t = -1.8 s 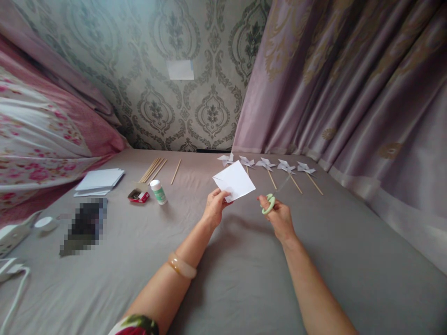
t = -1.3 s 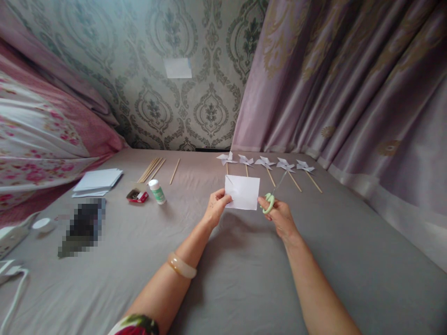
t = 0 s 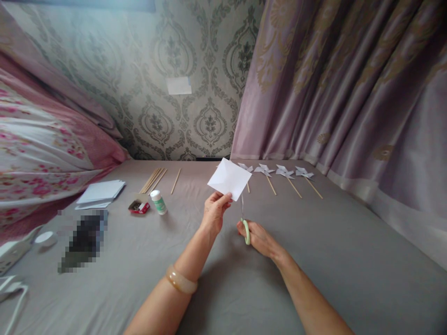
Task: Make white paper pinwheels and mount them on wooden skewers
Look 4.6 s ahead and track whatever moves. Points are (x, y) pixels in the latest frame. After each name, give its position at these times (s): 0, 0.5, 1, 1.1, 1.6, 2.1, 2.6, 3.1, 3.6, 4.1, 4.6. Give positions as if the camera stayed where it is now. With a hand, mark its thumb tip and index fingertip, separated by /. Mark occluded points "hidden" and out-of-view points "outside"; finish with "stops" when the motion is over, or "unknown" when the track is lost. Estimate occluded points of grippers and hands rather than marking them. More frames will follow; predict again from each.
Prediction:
white paper square: (230, 179) (231, 181) (231, 181) (231, 181) (231, 180) (230, 180) (237, 182) (237, 182) (235, 189) (246, 199) (251, 193)
green-handled scissors: (244, 220) (242, 221) (243, 220) (242, 220) (242, 220) (242, 220) (246, 217) (246, 217) (272, 204) (276, 206) (278, 204)
left hand: (234, 194)/(227, 198) (236, 196)/(231, 197) (236, 196)/(231, 197) (236, 196)/(231, 197) (235, 195)/(230, 196) (236, 195)/(231, 196) (241, 199)/(237, 201) (241, 198)/(236, 201) (225, 195)/(223, 195) (234, 199)/(232, 198) (246, 202)/(243, 198)
right hand: (236, 222)/(243, 237) (234, 225)/(243, 239) (234, 225)/(245, 241) (234, 225)/(245, 241) (232, 225)/(244, 239) (233, 225)/(245, 238) (235, 222)/(248, 235) (235, 222)/(248, 235) (261, 202)/(256, 216) (259, 209)/(261, 214) (260, 205)/(265, 211)

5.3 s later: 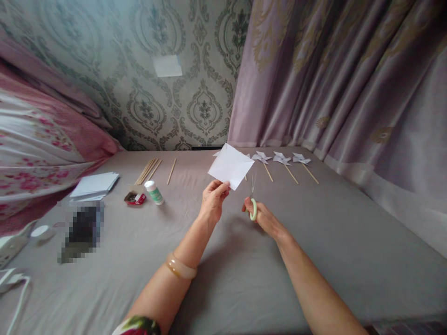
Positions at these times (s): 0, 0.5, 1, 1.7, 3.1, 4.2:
green-handled scissors: (252, 197) (237, 208) (238, 207) (238, 206) (243, 202) (240, 205)
right hand: (245, 198)/(245, 213) (231, 212)/(239, 226) (230, 214)/(241, 225) (229, 212)/(242, 225) (232, 208)/(243, 221) (230, 206)/(241, 222)

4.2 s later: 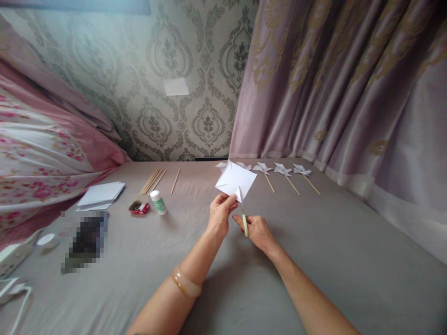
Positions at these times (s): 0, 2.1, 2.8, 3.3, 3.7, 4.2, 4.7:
white paper square: (236, 181) (225, 206) (223, 206) (225, 205) (238, 216) stops
green-handled scissors: (244, 215) (325, 254) stops
green and white glue stick: (159, 203) (161, 201) (170, 205) (180, 207) (182, 206) (241, 212) (254, 218)
left hand: (239, 196)/(233, 198) (166, 209)/(161, 207) (177, 212)/(173, 207) (184, 216)/(182, 210) (188, 214)/(185, 207) (245, 221)/(241, 218) (243, 233)/(241, 222)
right hand: (233, 217)/(244, 233) (292, 239)/(293, 243) (223, 220)/(223, 216) (231, 218)/(228, 219) (250, 229)/(246, 232) (245, 222)/(241, 218) (260, 219)/(259, 220)

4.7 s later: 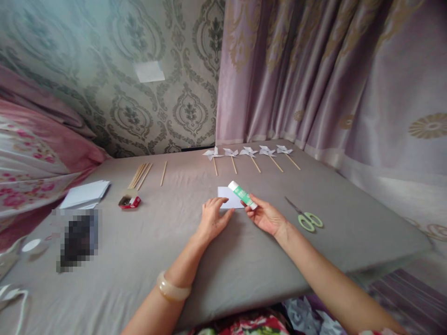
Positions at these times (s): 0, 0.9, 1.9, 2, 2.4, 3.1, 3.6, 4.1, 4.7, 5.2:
green and white glue stick: (242, 195) (239, 182) (230, 188) stops
left hand: (234, 210)/(231, 202) (235, 218)/(232, 211) stops
right hand: (248, 196)/(247, 197) (238, 180)/(241, 169) (228, 188)/(226, 177) (228, 188)/(226, 177) (230, 186)/(227, 176) (229, 186)/(230, 180) (232, 186)/(229, 179) (231, 187)/(228, 180) (233, 186)/(229, 179) (229, 188)/(226, 177)

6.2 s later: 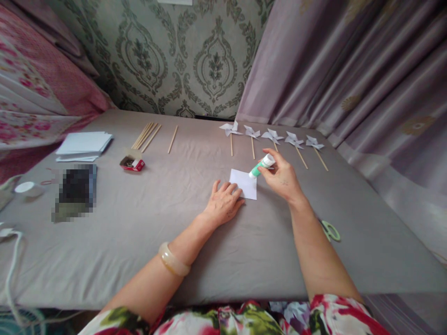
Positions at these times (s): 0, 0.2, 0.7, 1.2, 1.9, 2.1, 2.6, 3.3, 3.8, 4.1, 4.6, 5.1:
green and white glue stick: (261, 167) (251, 174) (246, 176) (251, 173) (248, 174) (249, 175) (245, 175) (251, 173) (275, 162) (253, 176) (224, 174) (143, 165)
left hand: (243, 202)/(242, 194) (243, 202)/(243, 194) (243, 202)/(243, 195) (243, 202)/(243, 195) (243, 202)/(243, 195) (243, 201)/(243, 195) (243, 202)/(243, 195) (242, 201)/(243, 194) (234, 179)/(232, 179) (251, 189)/(243, 177) (231, 180)/(225, 182) (157, 168)/(152, 168)
right hand: (257, 170)/(258, 153) (250, 175)/(249, 159) (245, 180)/(236, 164) (251, 176)/(245, 157) (247, 177)/(241, 160) (247, 179)/(241, 162) (244, 177)/(239, 162) (249, 174)/(248, 158) (283, 159)/(280, 164) (259, 174)/(257, 177) (240, 190)/(232, 196) (259, 184)/(254, 179)

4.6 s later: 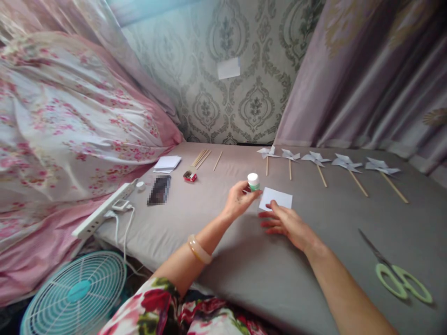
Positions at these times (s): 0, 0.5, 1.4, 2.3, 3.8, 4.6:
green and white glue stick: (254, 183) (198, 174) (203, 168) stops
left hand: (261, 190)/(256, 192) (206, 177)/(203, 177) (208, 173)/(204, 171) (217, 184)/(212, 184) (265, 208)/(272, 209) (272, 207)/(274, 209)
right hand: (270, 200)/(263, 206) (291, 199)/(287, 194) (294, 200)/(291, 194) (280, 212)/(280, 207) (277, 210)/(276, 213) (280, 212)/(277, 217)

